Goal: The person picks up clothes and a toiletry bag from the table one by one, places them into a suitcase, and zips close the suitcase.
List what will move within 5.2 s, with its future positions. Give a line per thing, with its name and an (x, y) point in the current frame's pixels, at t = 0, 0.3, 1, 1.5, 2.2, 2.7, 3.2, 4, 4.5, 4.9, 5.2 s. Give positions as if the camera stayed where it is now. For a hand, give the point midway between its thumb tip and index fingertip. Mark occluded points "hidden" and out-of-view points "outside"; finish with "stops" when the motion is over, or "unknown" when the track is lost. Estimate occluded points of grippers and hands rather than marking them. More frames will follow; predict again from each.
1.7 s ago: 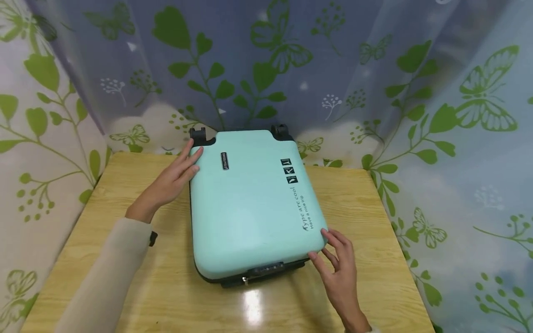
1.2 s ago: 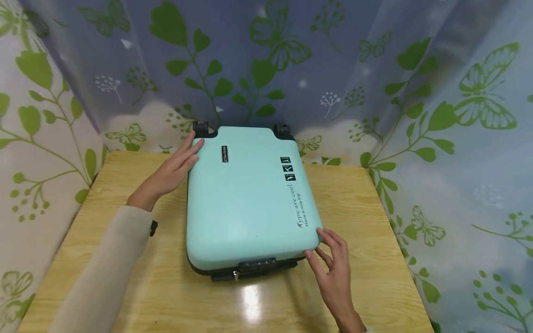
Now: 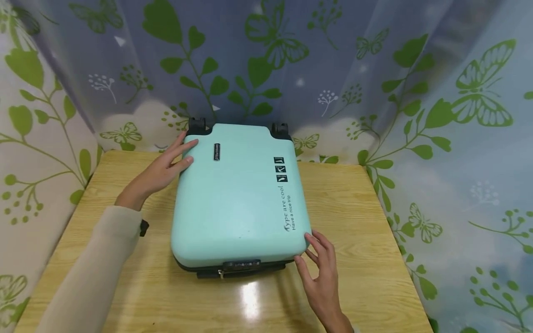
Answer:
left hand: (200, 151) (207, 160) (222, 173) (221, 174) (218, 176) (218, 176) (218, 176) (217, 177) (195, 188) (186, 205) (186, 202)
right hand: (300, 241) (298, 256) (225, 272) (220, 274) (246, 273) (269, 269) (290, 265) (295, 260) (310, 221) (308, 217) (304, 223)

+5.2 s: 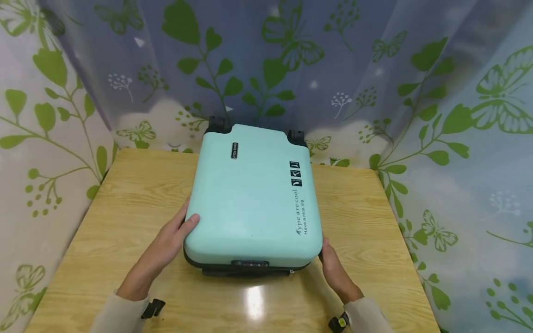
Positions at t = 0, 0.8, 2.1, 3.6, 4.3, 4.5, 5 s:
mint green hard-shell suitcase: (254, 197) (246, 208) (249, 214) (256, 209) (260, 193) (261, 192) (262, 186)
left hand: (200, 200) (189, 189) (186, 187) (187, 192) (196, 155) (200, 149) unknown
right hand: (316, 226) (287, 262) (329, 219) (331, 207) (325, 215) (325, 217) (325, 222)

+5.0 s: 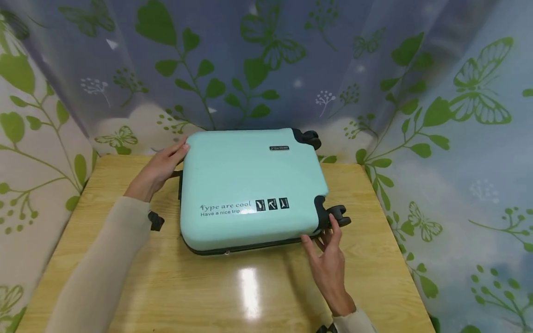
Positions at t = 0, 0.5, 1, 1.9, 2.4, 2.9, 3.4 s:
right hand: (315, 221) (315, 220) (236, 215) (183, 227) (182, 225) unknown

